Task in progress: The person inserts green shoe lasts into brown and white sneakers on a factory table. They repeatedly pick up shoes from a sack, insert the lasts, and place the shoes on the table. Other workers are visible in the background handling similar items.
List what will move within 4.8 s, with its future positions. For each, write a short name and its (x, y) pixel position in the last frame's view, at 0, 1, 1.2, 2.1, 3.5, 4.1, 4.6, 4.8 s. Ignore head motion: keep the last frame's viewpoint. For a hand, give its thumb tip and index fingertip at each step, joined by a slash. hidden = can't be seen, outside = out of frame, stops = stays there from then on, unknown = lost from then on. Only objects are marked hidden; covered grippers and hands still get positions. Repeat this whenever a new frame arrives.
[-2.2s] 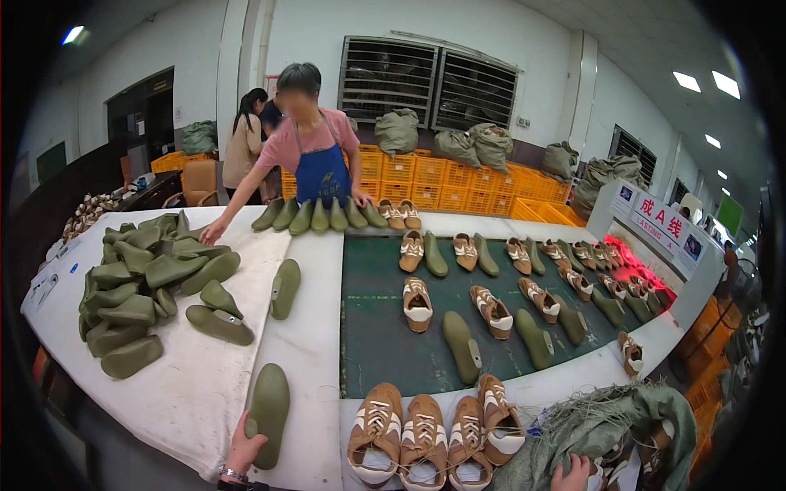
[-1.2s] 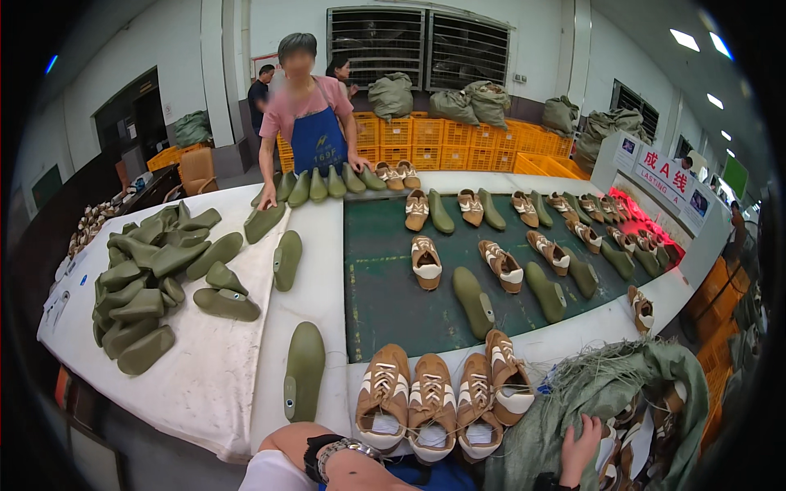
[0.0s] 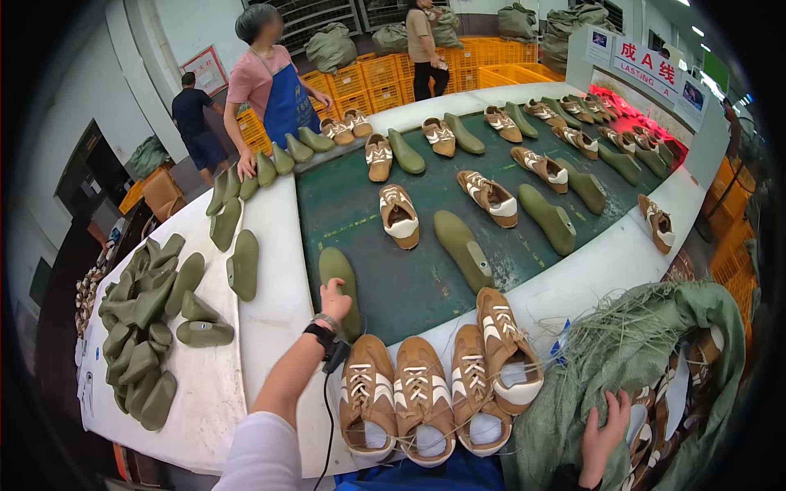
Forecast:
green shoe last: (339, 292) (362, 288) stops
brown and white sneaker: hidden hidden hidden (628, 338) (353, 363) (276, 330) (315, 94) (315, 94)
left hand: (341, 298)/(341, 280) outside/(455, 490) outside (425, 489)/(418, 454) (321, 409)/(308, 377) (249, 322)/(246, 303) (330, 361)/(332, 340) (382, 445)/(397, 426)
right hand: (596, 414)/(610, 397) (659, 410)/(667, 399) (631, 430)/(630, 430) (671, 406)/(674, 384) (371, 416)/(373, 384) (458, 434)/(463, 416) (639, 400)/(645, 389) (610, 405)/(617, 395)

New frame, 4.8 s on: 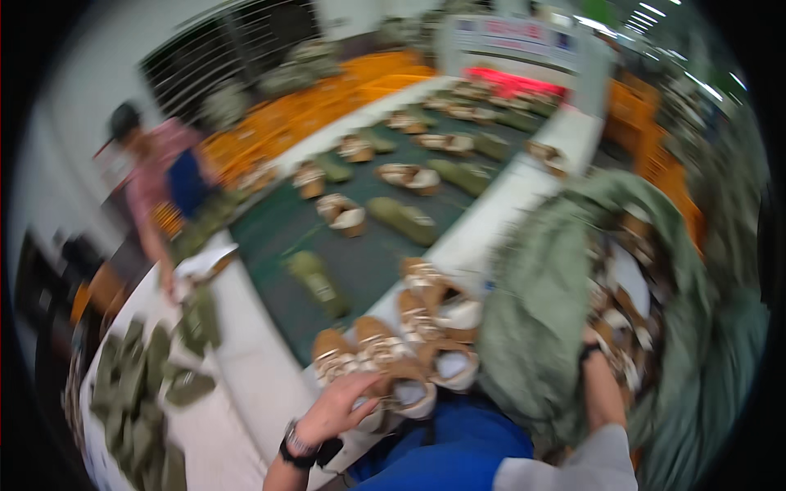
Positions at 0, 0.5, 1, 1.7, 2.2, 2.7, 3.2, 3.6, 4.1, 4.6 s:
brown and white sneaker: hidden (602, 299) (543, 264) (209, 293) (244, 222) stops
brown and white sneaker: hidden hidden hidden hidden hidden hidden (659, 169) (411, 313) (394, 337) (217, 287)
left hand: (376, 404)/(380, 380) (431, 421)/(449, 396) (441, 419)/(423, 350) (196, 328)/(211, 341) (314, 355)/(320, 344) (378, 387)/(385, 369) (390, 392)/(391, 364) (296, 395)/(337, 363) (300, 397)/(323, 379) (235, 308)/(218, 301)
right hand: (574, 315)/(576, 305) (579, 296)/(575, 287) (504, 402)/(498, 393) (621, 273)/(624, 256) (580, 313)/(582, 300) (603, 319)/(606, 322) (714, 219)/(713, 208) (459, 251)/(470, 259) (447, 274)/(442, 237) (626, 267)/(628, 251)

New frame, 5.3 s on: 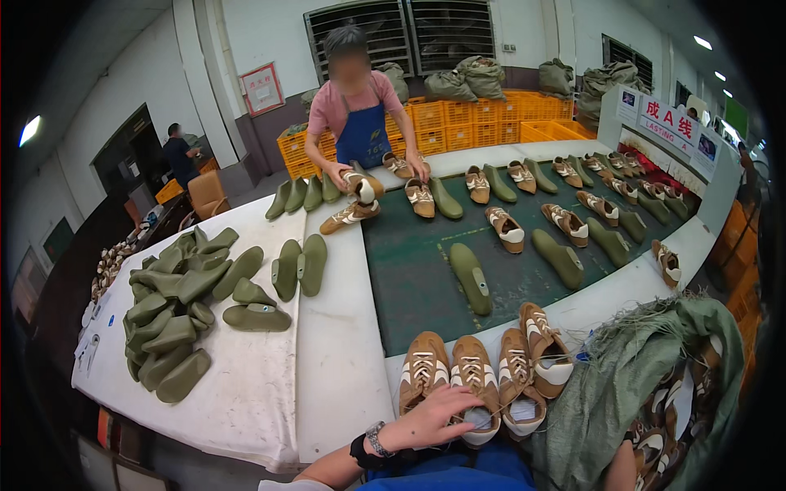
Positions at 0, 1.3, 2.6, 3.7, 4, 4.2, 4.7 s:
brown and white sneaker: hidden (454, 340) (350, 238) stops
green woven sack of shoes: (639, 399) (639, 399) (639, 399) (651, 452) (636, 449) (636, 445) (694, 428)
left hand: (470, 427)/(481, 401) (441, 393)/(426, 356) (468, 426)/(485, 411) (605, 353)/(620, 347) (604, 356)/(623, 347) (604, 360)/(622, 349) (601, 348)/(599, 331)
right hand: (598, 410)/(601, 405) (474, 381)/(485, 339) (635, 425)/(634, 421) outside outside outside unknown

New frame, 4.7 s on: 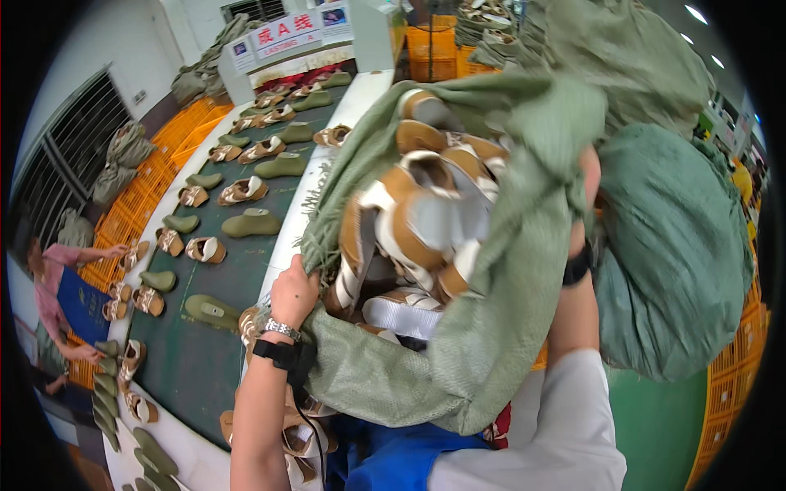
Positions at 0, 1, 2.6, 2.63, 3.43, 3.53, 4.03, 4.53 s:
brown and white sneaker: hidden hidden (324, 187) (324, 187) (297, 172) (288, 144) (215, 382) (209, 404)
green woven sack of shoes: (448, 252) (370, 278) (369, 261) (368, 261) (348, 277) stops
left hand: (315, 275)/(300, 266) (371, 350)/(355, 297) (443, 365)/(440, 327) (440, 361)/(429, 322) (328, 418)/(307, 390) (298, 411)/(280, 385) (177, 458)/(172, 436) (211, 458)/(175, 466)
right hand: (538, 135)/(519, 120) (420, 217)/(413, 206) (434, 218)/(427, 183) (419, 235)/(405, 199) (283, 190)/(263, 140) (279, 138)/(270, 70) (237, 392)/(185, 307) (211, 417)/(200, 395)

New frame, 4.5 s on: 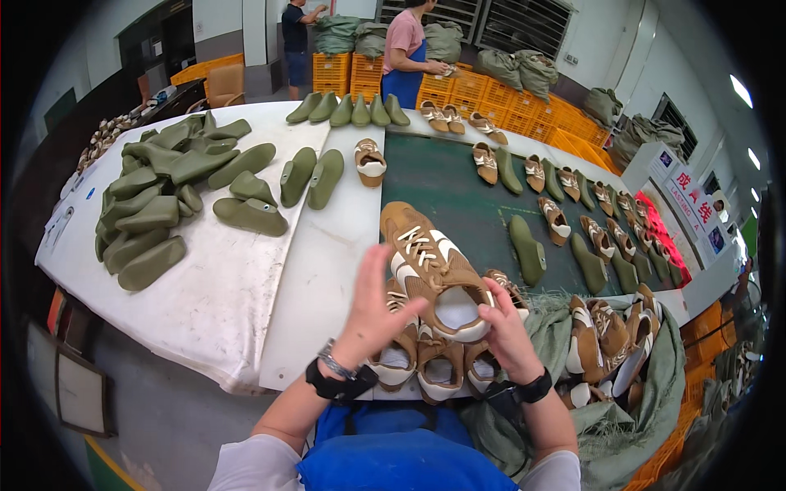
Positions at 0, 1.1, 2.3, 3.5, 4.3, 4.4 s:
brown and white sneaker: (436, 270) (372, 196) (422, 111) stops
green shoe last: (250, 216) (250, 216) (267, 276) (461, 208) (490, 233) (490, 233)
left hand: (419, 301)/(384, 248) (318, 332)/(313, 313) (298, 325)/(307, 318) (309, 385)/(295, 364) (372, 371)/(375, 344) (398, 368)/(405, 341)
right hand: (481, 308)/(479, 281) (383, 195)/(383, 176) (344, 307)/(333, 282) (461, 222)/(462, 212) (518, 341)/(520, 322) (517, 343)/(520, 325)

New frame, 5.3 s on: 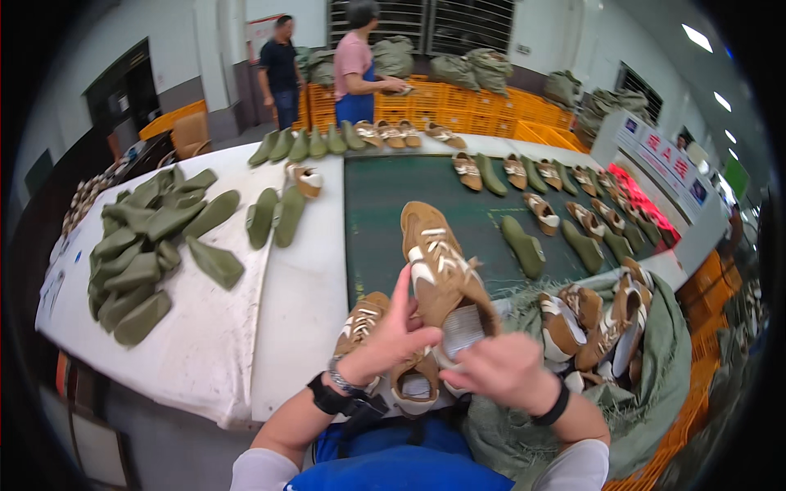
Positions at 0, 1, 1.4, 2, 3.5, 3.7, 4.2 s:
brown and white sneaker: (445, 282) (402, 309) (402, 312) (454, 253) (506, 219) stops
brown and white sneaker: hidden hidden hidden hidden (571, 303) (565, 295) (527, 243)
left hand: (433, 329)/(406, 270) (365, 318)/(365, 296) (381, 353)/(398, 344) (346, 328)/(342, 298) (316, 387)/(316, 371) (331, 386)/(332, 370) (337, 355)/(332, 327)
right hand: (452, 374)/(465, 355) (423, 342)/(413, 344) (444, 310)/(451, 300) (467, 269)/(467, 253) (486, 269)/(488, 268) (541, 276)/(552, 260) (568, 273)/(579, 230)

